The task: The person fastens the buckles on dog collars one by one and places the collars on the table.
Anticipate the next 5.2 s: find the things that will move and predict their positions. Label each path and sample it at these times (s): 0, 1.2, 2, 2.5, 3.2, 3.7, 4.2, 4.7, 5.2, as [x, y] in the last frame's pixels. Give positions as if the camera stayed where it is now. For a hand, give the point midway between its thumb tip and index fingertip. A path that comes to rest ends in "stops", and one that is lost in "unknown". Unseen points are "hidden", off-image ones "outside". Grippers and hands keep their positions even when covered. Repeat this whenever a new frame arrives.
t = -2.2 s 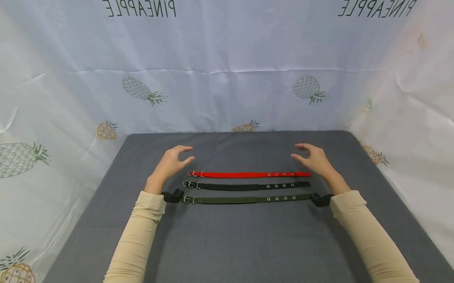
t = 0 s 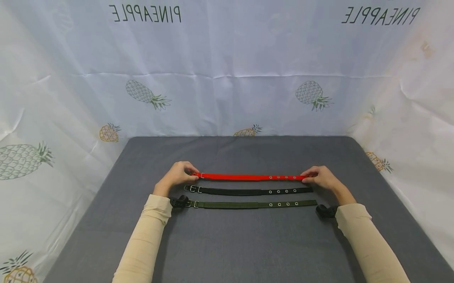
red dog collar: [250, 178] [248, 169] [248, 160] [249, 160] [249, 161] [247, 169] [246, 177] [246, 189] [248, 190]
left hand: [197, 177] [189, 164] [192, 163] [201, 159] [211, 160] [218, 161] [224, 161] [229, 162] [231, 160]
right hand: [304, 180] [306, 167] [305, 158] [300, 154] [283, 157] [274, 159] [264, 161] [255, 162] [251, 163]

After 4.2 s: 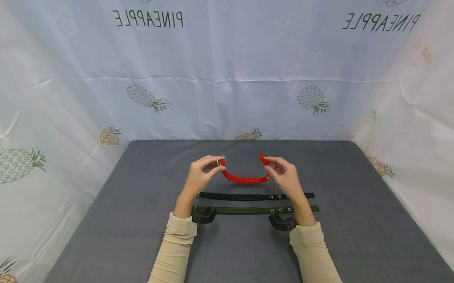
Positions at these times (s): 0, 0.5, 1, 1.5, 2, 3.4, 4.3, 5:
red dog collar: [248, 181] [247, 193] [249, 195] [249, 189] [248, 188] [244, 195] stops
left hand: [225, 165] [230, 166] [232, 164] [237, 169] [238, 171] [243, 175] stops
right hand: [265, 165] [257, 166] [253, 167] [250, 170] [249, 172] [242, 171] [245, 168] [243, 172]

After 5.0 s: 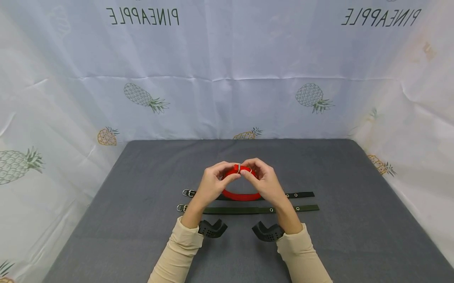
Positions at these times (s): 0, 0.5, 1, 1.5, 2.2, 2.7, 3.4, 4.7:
red dog collar: [243, 197] [243, 196] [242, 194] [243, 193] [242, 191] [241, 189] [241, 187] [242, 191]
left hand: [241, 173] [238, 169] [238, 170] [239, 170] [238, 170] [234, 167] [223, 159] [237, 169]

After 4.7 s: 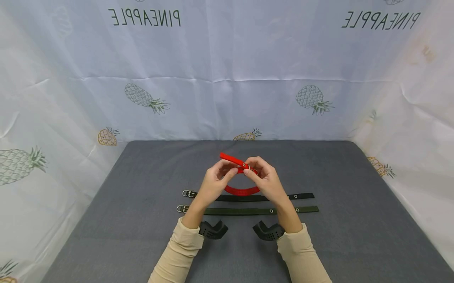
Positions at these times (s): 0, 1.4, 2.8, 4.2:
left hand: [238, 169] [240, 172] [242, 174] [244, 177]

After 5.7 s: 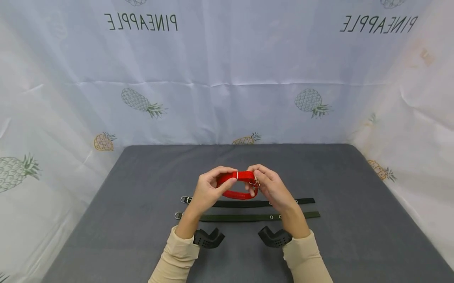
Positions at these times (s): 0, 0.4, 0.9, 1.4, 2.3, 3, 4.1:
red dog collar: [240, 196] [239, 196] [239, 194] [236, 193] [248, 181] [269, 166] [282, 164]
left hand: [237, 179] [237, 181] [238, 181] [229, 177] [229, 176] [215, 178] [212, 178]
right hand: [250, 177] [249, 183] [249, 183] [253, 184] [266, 181] [281, 179] [289, 175]

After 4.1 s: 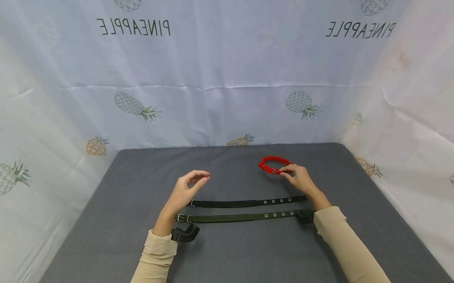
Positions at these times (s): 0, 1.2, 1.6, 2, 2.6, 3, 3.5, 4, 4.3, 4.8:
left hand: [207, 179] [204, 178] [204, 178] [205, 179] [194, 180] [186, 191] [184, 200] [187, 204] [187, 202] [183, 199]
right hand: [282, 174] [278, 181] [278, 182] [279, 182] [291, 186] [293, 195] [294, 200] [294, 202] [295, 201] [295, 198]

